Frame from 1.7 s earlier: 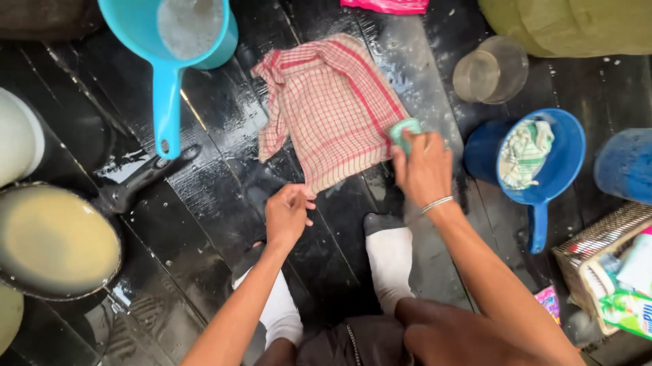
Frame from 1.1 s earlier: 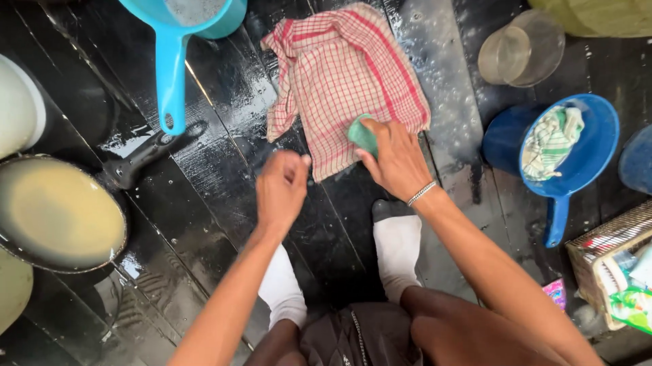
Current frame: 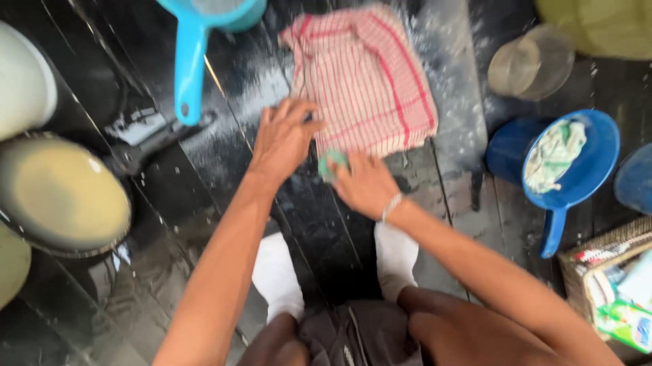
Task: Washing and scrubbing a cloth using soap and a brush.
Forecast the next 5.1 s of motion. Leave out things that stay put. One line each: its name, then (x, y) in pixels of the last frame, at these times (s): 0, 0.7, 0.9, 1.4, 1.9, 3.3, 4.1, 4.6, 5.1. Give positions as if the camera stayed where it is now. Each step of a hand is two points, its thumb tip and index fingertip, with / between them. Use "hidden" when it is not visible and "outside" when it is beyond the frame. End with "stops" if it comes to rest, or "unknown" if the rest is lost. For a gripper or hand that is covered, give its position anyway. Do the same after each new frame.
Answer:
red and white checkered cloth: (362, 81) (360, 91) (370, 88) (360, 89) (357, 73) (439, 26) (405, 88) (399, 91) (392, 89)
green scrub brush: (333, 166) (400, 148) (375, 148) (472, 156) (476, 164) stops
left hand: (309, 135)/(325, 128) (320, 158)/(324, 139) (326, 183)/(332, 171) (319, 181)/(328, 171) (315, 141)/(312, 140) (171, 38)/(171, 33) (315, 113)/(322, 95) (364, 168)/(382, 176) (389, 153)/(394, 144)
right hand: (337, 187)/(334, 162) (389, 166)/(404, 135) (368, 168)/(375, 140) (447, 162)/(475, 141) (426, 129)/(428, 121) outside (507, 120)/(504, 110) (476, 121)/(466, 116) (406, 141)/(403, 139)

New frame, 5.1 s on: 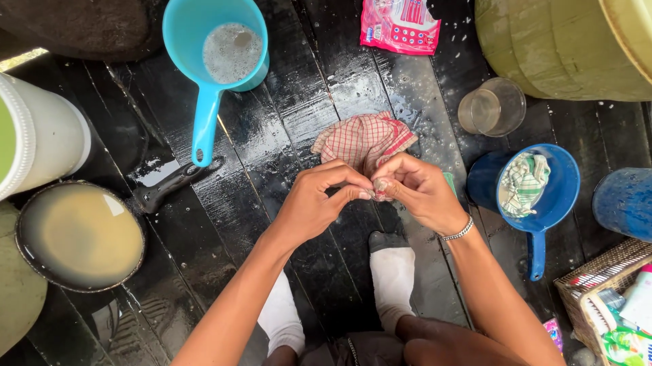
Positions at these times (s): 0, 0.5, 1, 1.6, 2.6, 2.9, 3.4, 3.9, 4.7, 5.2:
red and white checkered cloth: (365, 140) (365, 138) (369, 137) (359, 154) (425, 88) (573, 40) (543, 59) (584, 69) (324, 149) (318, 159)
left hand: (365, 193)/(368, 185) (368, 190)/(371, 179) (357, 167)/(362, 159) (326, 150)/(329, 141) outside outside outside outside (221, 192)/(220, 190) (231, 196)/(208, 181)
right hand: (382, 182)/(380, 180) (376, 181)/(376, 178) (370, 187)/(373, 167) (369, 194)/(379, 190) (538, 111)/(546, 95) outside outside outside (386, 169)/(387, 154) (398, 131)/(408, 125)

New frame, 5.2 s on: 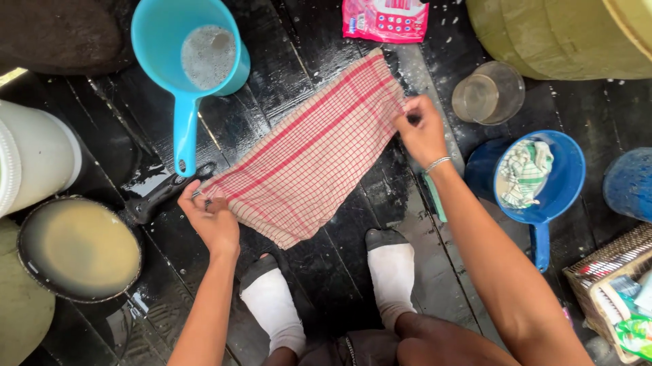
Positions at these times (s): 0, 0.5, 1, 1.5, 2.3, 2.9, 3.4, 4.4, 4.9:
red and white checkered cloth: (311, 153) (312, 152) (318, 154) (318, 152) (384, 131) (346, 161) (339, 163) stops
left hand: (224, 195)/(200, 181) (218, 197)/(199, 183) (239, 201)/(202, 195) (293, 257)/(283, 242) (154, 197)/(140, 203) (216, 217)/(211, 214) (238, 223)/(237, 224) (265, 225)/(247, 224) (238, 221)/(237, 221)
right hand: (394, 118)/(404, 111) (405, 109)/(416, 105) (407, 153)/(418, 146) (418, 142)/(424, 132) (554, 35)/(561, 24) (443, 175)/(435, 143) (435, 176)/(431, 155) (428, 192)/(425, 169) (442, 188)/(446, 160)

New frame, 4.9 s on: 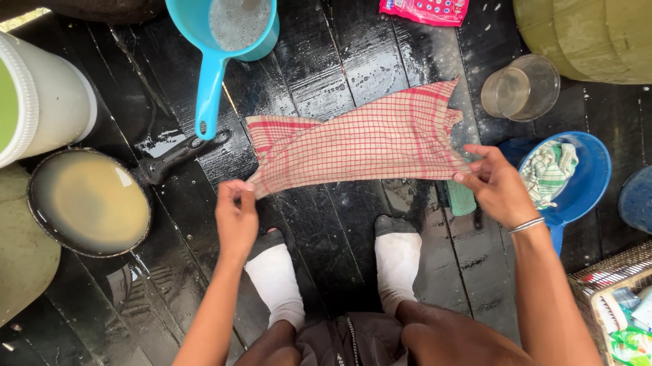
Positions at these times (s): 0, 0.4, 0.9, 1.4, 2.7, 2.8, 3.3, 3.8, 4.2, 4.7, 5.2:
red and white checkered cloth: (357, 144) (359, 144) (416, 69) (363, 116) (390, 96) (399, 89) (394, 75) (363, 56) (345, 116) (348, 117) (347, 122)
green scrub brush: (461, 193) (461, 193) (461, 193) (461, 193) (461, 193) (461, 193) (461, 193) (461, 193) (461, 193) (461, 193) (451, 172)
left hand: (249, 188)/(248, 189) (234, 178)/(228, 179) (198, 66)/(173, 33) (232, 162)/(218, 142) (149, 92)/(119, 61) (145, 95)/(142, 70) (143, 110)/(148, 112) (124, 99)/(123, 104) (273, 217)/(284, 208) (280, 232)/(293, 226) (281, 187)/(271, 171)
right hand: (458, 177)/(466, 149) (474, 183)/(475, 179) outside (535, 149)/(525, 128) (630, 65)/(644, 45) (641, 57)/(645, 41) (648, 79)/(642, 81) (613, 13)/(606, 20) (476, 137)/(468, 128) (494, 132)/(490, 119) (437, 187)/(462, 151)

